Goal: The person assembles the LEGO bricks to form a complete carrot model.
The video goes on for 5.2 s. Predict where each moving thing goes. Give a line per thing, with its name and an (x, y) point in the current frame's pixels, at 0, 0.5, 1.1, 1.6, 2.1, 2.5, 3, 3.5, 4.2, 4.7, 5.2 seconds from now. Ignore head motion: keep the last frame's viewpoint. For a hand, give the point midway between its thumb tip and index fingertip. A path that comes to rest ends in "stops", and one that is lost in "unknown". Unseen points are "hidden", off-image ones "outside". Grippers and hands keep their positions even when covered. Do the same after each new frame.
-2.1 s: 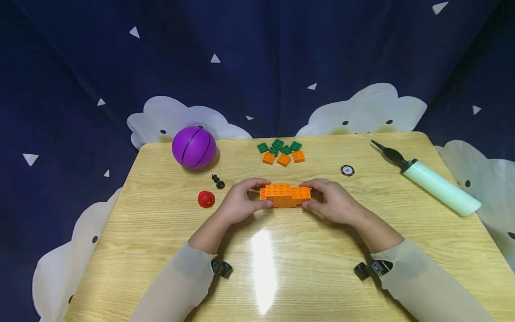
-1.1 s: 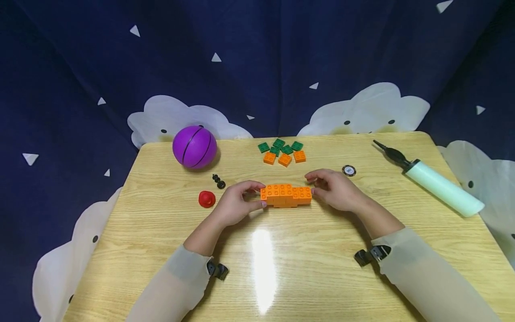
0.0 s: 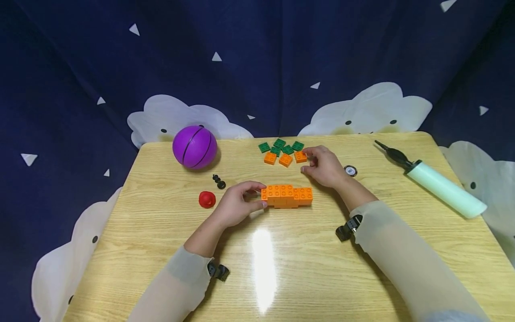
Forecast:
small orange LEGO brick: (300, 157) (300, 158) (304, 166) (305, 171) (305, 174) (305, 177) (304, 183) (301, 190) stops
right hand: (305, 160) (303, 157) (306, 165) (306, 171) (307, 174) (307, 177) (306, 183) (303, 191) stops

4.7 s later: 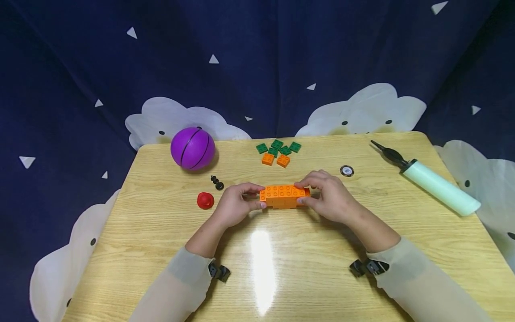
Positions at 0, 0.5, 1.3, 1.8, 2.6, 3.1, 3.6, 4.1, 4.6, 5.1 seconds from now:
small orange LEGO brick: (283, 161) (283, 161) (283, 161) (283, 161) (282, 161) (286, 167) (292, 167) (295, 165) (295, 167) (293, 175)
right hand: (298, 193) (299, 192) (298, 168) (291, 166) (285, 165) (290, 169) (295, 168) (298, 165) (297, 167) (294, 174)

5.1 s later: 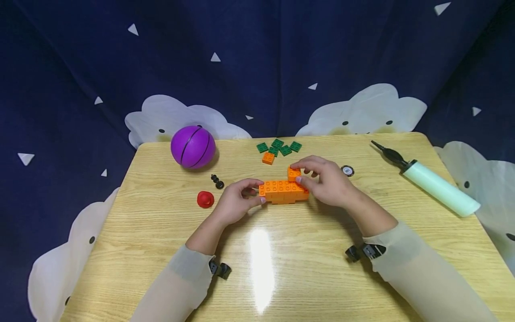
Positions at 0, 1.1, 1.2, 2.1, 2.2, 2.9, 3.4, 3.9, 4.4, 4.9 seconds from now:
left hand: (267, 192) (266, 191) (266, 191) (267, 191) (267, 192) (266, 191) (264, 192) (261, 188) (263, 179) (266, 168)
right hand: (295, 173) (292, 182) (292, 183) (293, 184) (293, 184) (300, 188) (305, 189) stops

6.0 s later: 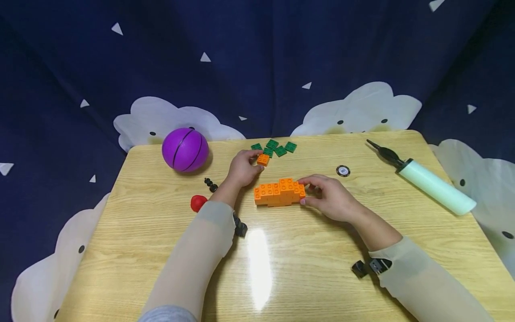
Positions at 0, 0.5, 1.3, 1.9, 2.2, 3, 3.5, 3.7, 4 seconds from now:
small orange LEGO brick: (263, 160) (262, 163) (261, 168) (261, 170) (262, 171) (263, 178) (268, 183) (270, 186) (271, 187)
left hand: (265, 159) (265, 163) (263, 168) (263, 170) (263, 170) (267, 177) (273, 183) stops

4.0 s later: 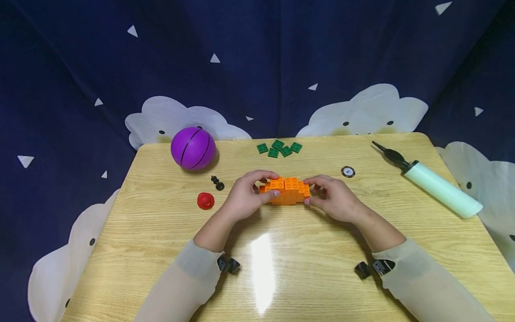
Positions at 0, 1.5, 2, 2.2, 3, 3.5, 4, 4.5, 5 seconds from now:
left hand: (281, 184) (282, 183) (275, 170) (274, 166) (273, 157) (268, 151) (264, 149) (264, 151) (263, 155)

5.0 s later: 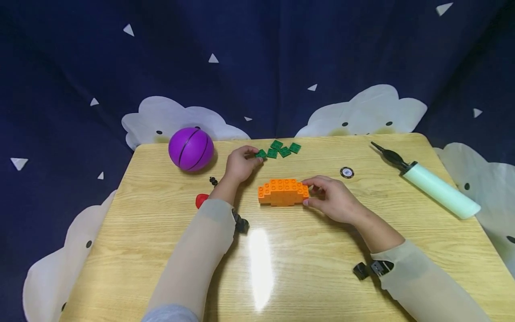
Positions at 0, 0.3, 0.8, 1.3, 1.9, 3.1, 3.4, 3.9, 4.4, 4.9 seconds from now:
green square LEGO plate: (262, 155) (262, 157) (264, 169) (269, 184) stops
left hand: (262, 156) (263, 159) (265, 172) (271, 186) (275, 187) (277, 186) (277, 185) (271, 167) (270, 159) (270, 156)

